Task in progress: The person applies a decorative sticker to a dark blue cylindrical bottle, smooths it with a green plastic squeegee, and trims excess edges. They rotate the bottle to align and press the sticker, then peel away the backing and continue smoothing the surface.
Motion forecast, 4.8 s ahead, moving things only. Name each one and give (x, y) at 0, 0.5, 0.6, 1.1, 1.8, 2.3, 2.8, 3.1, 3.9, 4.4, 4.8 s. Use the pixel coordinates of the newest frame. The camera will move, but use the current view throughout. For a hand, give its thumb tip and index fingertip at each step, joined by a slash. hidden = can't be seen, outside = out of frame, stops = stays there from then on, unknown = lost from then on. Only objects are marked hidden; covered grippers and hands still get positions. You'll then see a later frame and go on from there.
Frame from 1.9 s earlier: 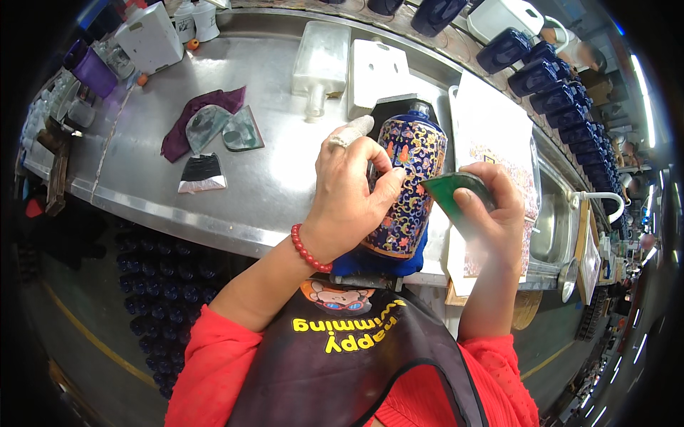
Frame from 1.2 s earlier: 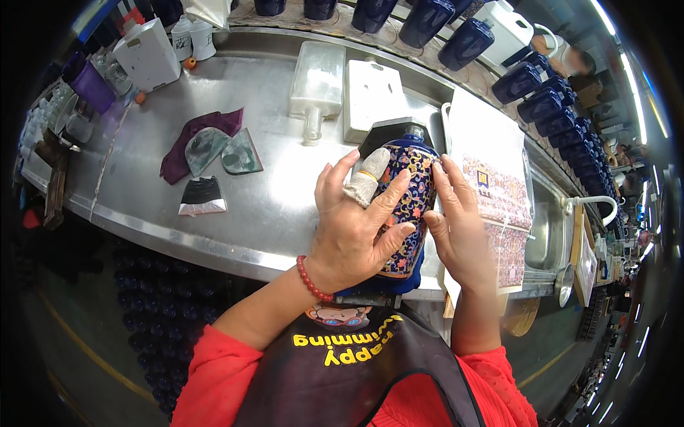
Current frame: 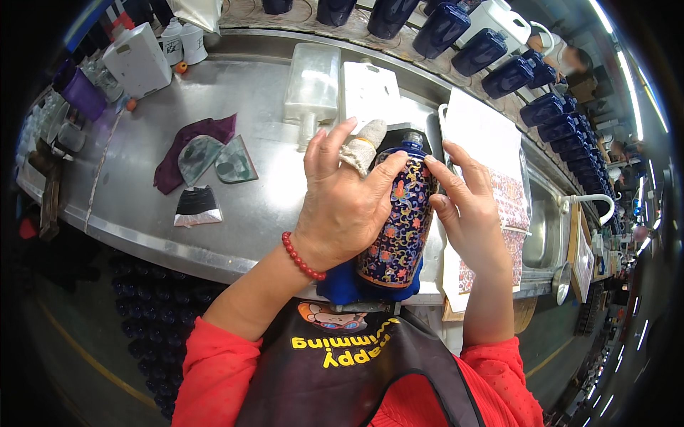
green plastic squeegee: hidden hidden hidden (448, 167) hidden hidden hidden hidden (444, 133) (447, 130) (450, 145)
left hand: (387, 190)/(400, 155) (375, 195)/(394, 164) (372, 196)/(398, 168) (366, 188)/(378, 161) (383, 235)/(376, 198) (390, 264)/(390, 205) (421, 239)/(418, 172) (419, 237)/(417, 174) (383, 196)/(380, 155) (403, 177)/(399, 149) (415, 167)/(417, 154)
right hand: (427, 198)/(429, 161) (426, 200)/(427, 162) (425, 198)/(426, 162) (424, 195)/(419, 159) (424, 199)/(415, 157) (429, 189)/(427, 148) (425, 208)/(427, 162) (440, 194)/(435, 148) (434, 127)/(416, 115) (444, 126)/(426, 112) (462, 153)/(438, 131)

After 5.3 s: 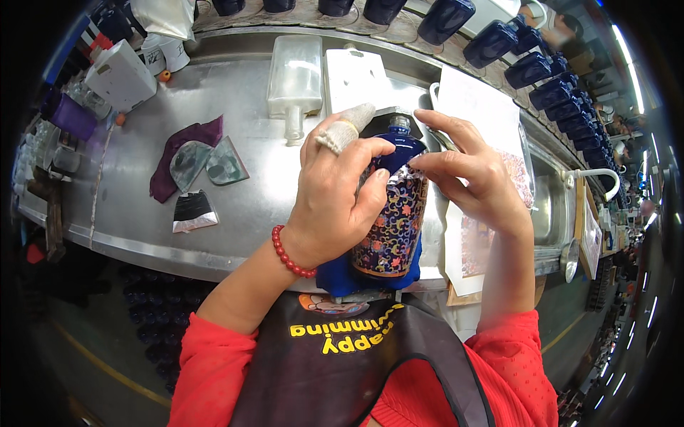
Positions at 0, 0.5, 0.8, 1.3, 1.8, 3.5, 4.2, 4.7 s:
green plastic squeegee: (445, 144) hidden hidden hidden hidden (462, 171) (446, 170) (440, 160)
left hand: (379, 178)/(390, 149) (363, 205)/(389, 191) (367, 204)/(394, 184) (372, 216)/(403, 190) (377, 219)/(405, 189) (371, 170)/(377, 151) (388, 187)/(392, 157) (402, 182)/(392, 146)
right hand: (433, 176)/(417, 162) (440, 185)/(422, 173) (440, 186)/(423, 176) (438, 190)/(424, 178) (436, 192)/(423, 178) (468, 165)/(462, 134) (452, 161)/(434, 133) (452, 151)/(436, 123)

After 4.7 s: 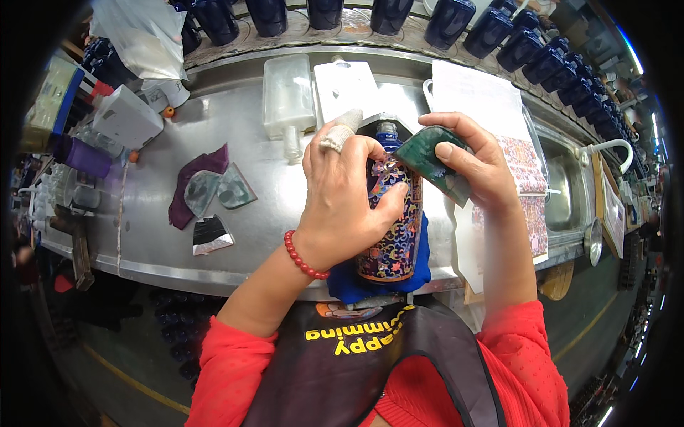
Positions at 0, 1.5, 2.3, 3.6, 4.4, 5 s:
left hand: (395, 187)/(380, 153) (383, 163)/(374, 145) (364, 150)/(353, 148) (400, 235)/(363, 167) (395, 227)/(364, 159) (392, 212)/(367, 148)
right hand: (440, 149)/(422, 122) (441, 175)/(413, 147) (417, 193)/(402, 155) (409, 196)/(391, 153) (405, 192)/(389, 148) (408, 194)/(401, 149)

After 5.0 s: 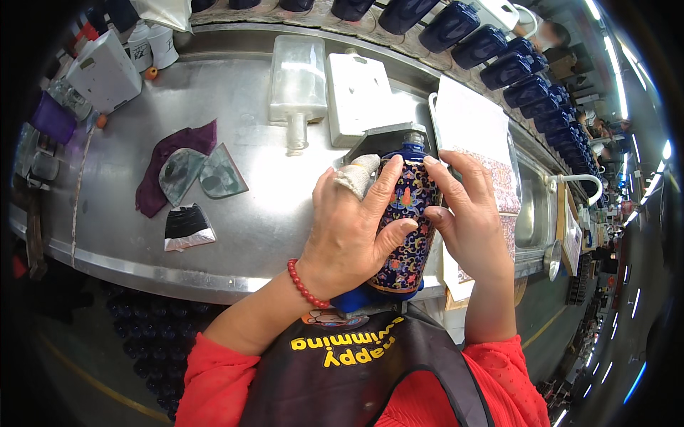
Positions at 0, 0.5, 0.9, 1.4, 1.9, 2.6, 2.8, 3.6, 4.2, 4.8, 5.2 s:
left hand: (415, 226)/(398, 157) (415, 221)/(398, 157) (410, 225)/(386, 155) (377, 284)/(368, 211) (388, 198)/(375, 164) (406, 160)/(394, 150) (403, 160)/(393, 152) (405, 158)/(395, 149) (394, 160)/(390, 148) stops
right hand: (424, 208)/(428, 164) (426, 208)/(431, 165) (429, 211)/(438, 163) (420, 280)/(450, 212) (406, 290)/(438, 221) (402, 298)/(432, 230) (403, 297)/(432, 230) (400, 295)/(427, 231) unknown

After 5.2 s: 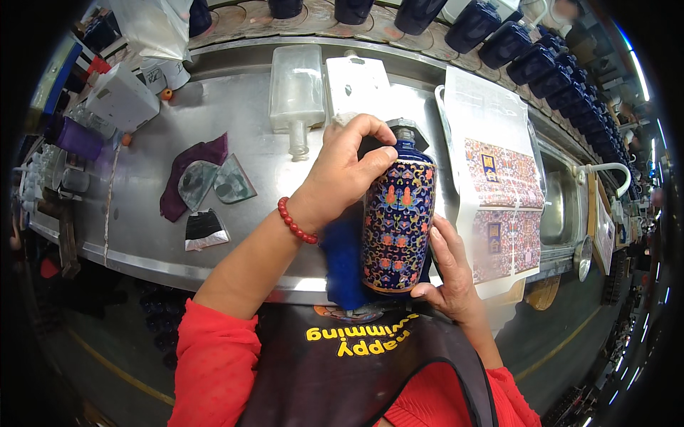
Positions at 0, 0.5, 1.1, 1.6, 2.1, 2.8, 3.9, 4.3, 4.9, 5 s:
left hand: (385, 154)/(388, 143) (391, 154)/(391, 145) (400, 156)/(394, 145) (394, 152)/(390, 138) (395, 223)/(391, 156) (390, 208)/(391, 134) (401, 262)/(387, 180) (400, 271)/(384, 184) (398, 290)/(383, 208) (396, 293)/(381, 211)

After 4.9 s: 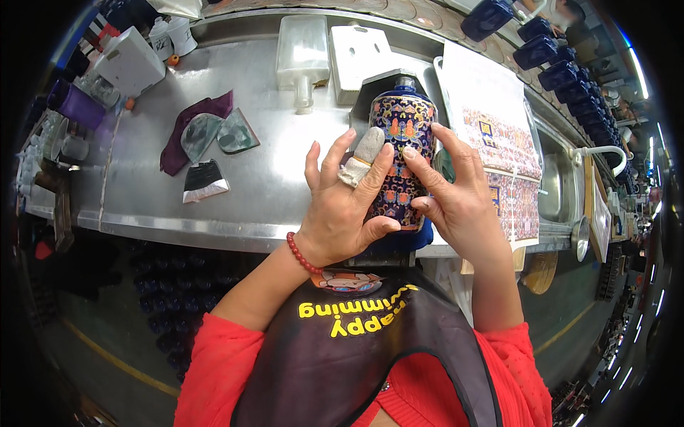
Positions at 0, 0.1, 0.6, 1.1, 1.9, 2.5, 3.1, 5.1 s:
green plastic squeegee: (446, 167) (446, 167) (446, 167) (446, 167) (446, 167) (446, 167) (446, 167) (409, 250)
left hand: (402, 231)/(386, 149) (401, 235)/(384, 152) (396, 262)/(380, 182) (388, 270)/(379, 205) (387, 268)/(380, 208) (390, 263)/(381, 199) (391, 262)/(379, 198) (376, 218)/(368, 188)
right hand: (415, 201)/(407, 156) (415, 204)/(407, 160) (416, 233)/(410, 189) (411, 254)/(404, 218) (413, 254)/(405, 218) (413, 244)/(408, 202) (415, 243)/(408, 203) (420, 265)/(411, 254)

